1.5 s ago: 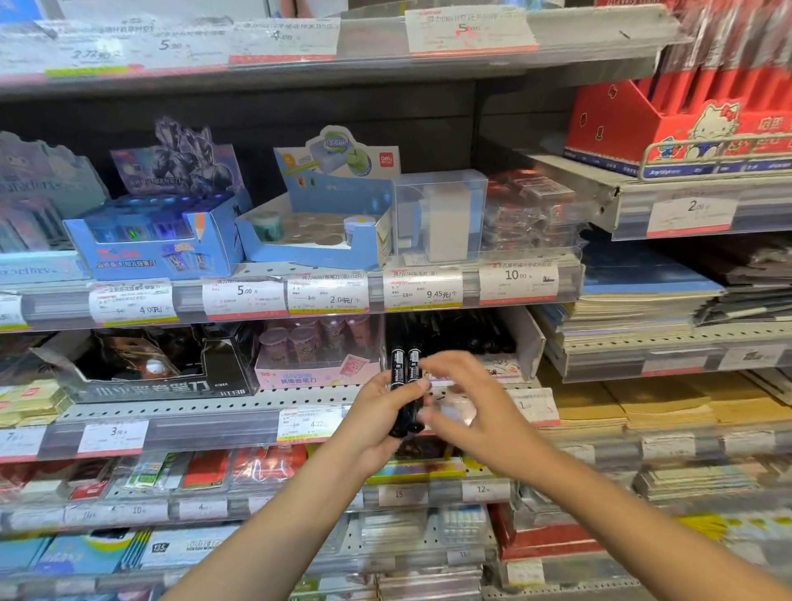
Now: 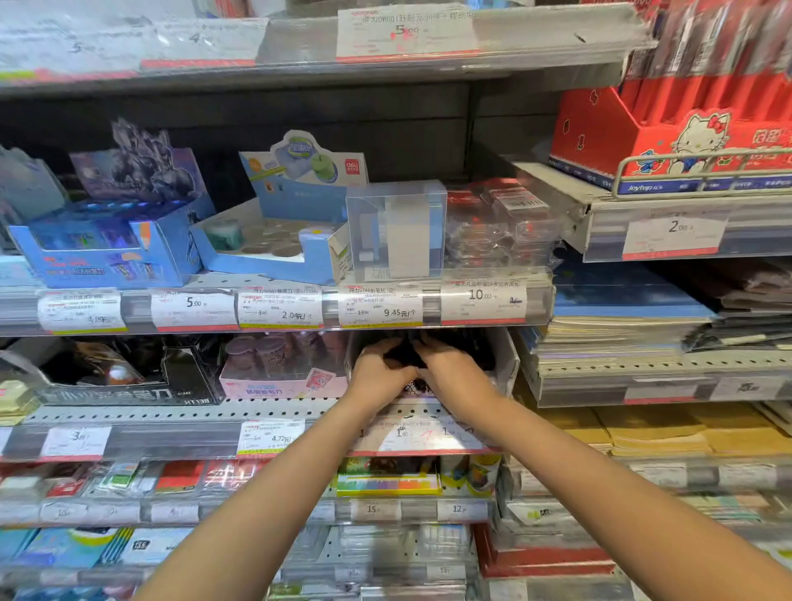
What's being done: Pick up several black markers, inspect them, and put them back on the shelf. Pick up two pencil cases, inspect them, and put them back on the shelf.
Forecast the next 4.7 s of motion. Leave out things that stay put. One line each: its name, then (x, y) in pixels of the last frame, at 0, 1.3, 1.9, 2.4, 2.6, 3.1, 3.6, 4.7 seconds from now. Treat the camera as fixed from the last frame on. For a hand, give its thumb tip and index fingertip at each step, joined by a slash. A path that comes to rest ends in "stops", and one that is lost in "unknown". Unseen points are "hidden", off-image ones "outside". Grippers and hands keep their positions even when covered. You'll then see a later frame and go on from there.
bunch of black markers: (410, 356) (425, 371) hidden hidden hidden hidden hidden hidden
white pen box: hidden hidden (791, 411) (791, 411) (791, 411) (791, 411) outside outside
left hand: (418, 367)/(410, 342) (405, 382)/(402, 366) (588, 429)/(581, 432) outside outside outside outside/(777, 414) outside
right hand: (420, 370)/(412, 341) (437, 382)/(440, 351) (634, 443)/(641, 422) outside outside outside outside outside

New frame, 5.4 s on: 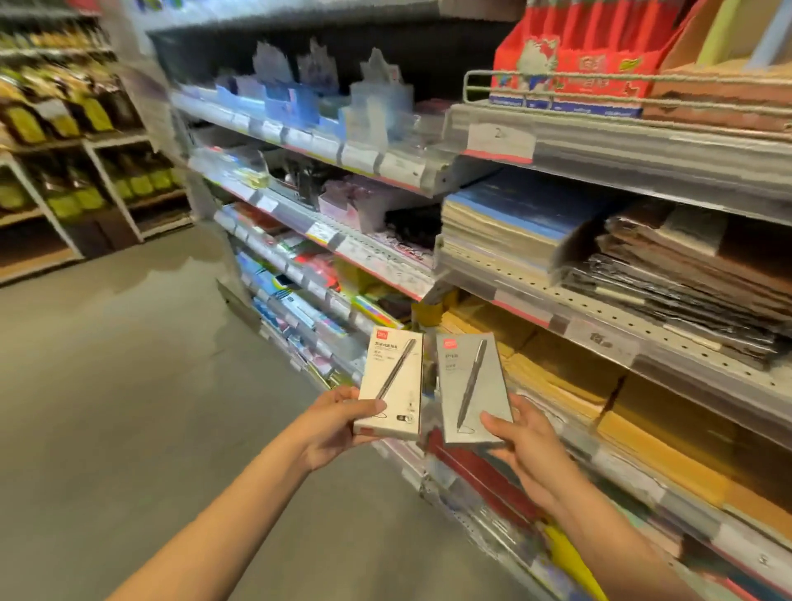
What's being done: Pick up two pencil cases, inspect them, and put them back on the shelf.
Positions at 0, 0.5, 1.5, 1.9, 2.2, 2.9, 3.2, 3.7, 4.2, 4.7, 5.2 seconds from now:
white pen box: (391, 383) (169, 312) (133, 197) (102, 163) (132, 157) (196, 147) (199, 144) (202, 141) (200, 133) (205, 137) (205, 137)
grey pen box: (473, 388) (265, 307) (186, 193) (154, 169) (167, 159) (185, 136) (188, 136) (191, 135) (197, 136) stops
left hand: (385, 412)/(387, 404) (153, 334)/(162, 320) (124, 202)/(123, 188) (93, 167)/(92, 153) (121, 157)/(124, 147) (186, 143)/(192, 140) (187, 151)/(197, 143) (192, 140)/(199, 138) (196, 150)/(209, 139) (201, 152)/(211, 143) (204, 152)/(213, 145)
right hand: (475, 421)/(485, 390) (262, 332)/(272, 317) (186, 203)/(196, 186) (151, 178)/(166, 165) (165, 165)/(179, 155) (188, 143)/(196, 132) (189, 144)/(201, 135) (191, 137)/(207, 134) (195, 137)/(211, 141) (199, 150)/(215, 143) (199, 149)/(217, 150)

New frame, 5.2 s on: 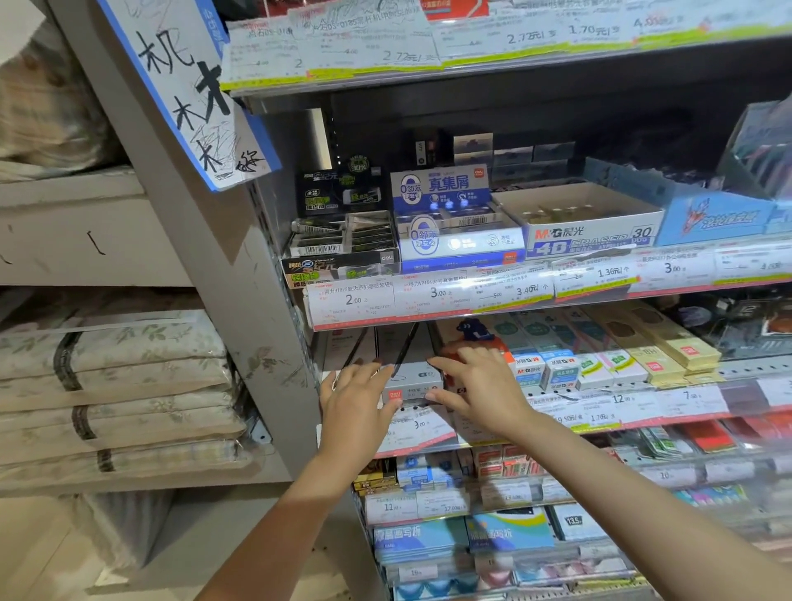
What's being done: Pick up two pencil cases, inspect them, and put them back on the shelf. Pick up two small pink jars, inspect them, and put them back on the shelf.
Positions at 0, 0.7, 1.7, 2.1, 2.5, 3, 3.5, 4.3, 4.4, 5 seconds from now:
left hand: (398, 392)/(389, 361) (539, 408)/(531, 399) outside outside outside outside outside outside outside outside
right hand: (425, 392)/(432, 366) (591, 413)/(591, 387) outside outside outside outside outside outside outside outside

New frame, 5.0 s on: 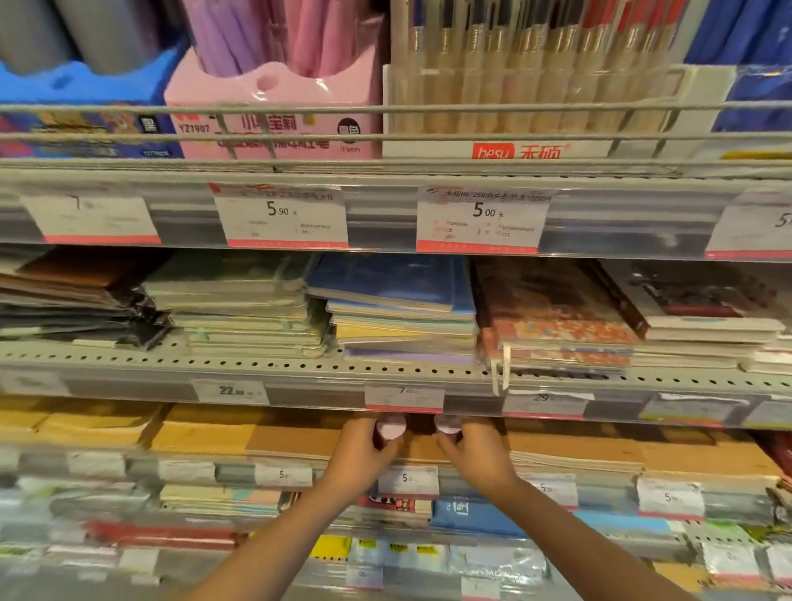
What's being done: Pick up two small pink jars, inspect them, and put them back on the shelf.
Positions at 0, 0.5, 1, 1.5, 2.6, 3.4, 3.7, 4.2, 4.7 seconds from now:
small pink jar: (390, 429) (220, 486) outside outside outside hidden hidden hidden hidden
small pink jar: (448, 426) (304, 454) outside outside outside outside outside outside outside
left hand: (400, 437)/(402, 421) (240, 501)/(225, 456) outside outside outside outside outside outside outside
right hand: (439, 430)/(439, 430) (279, 482)/(271, 442) outside outside outside outside outside outside outside

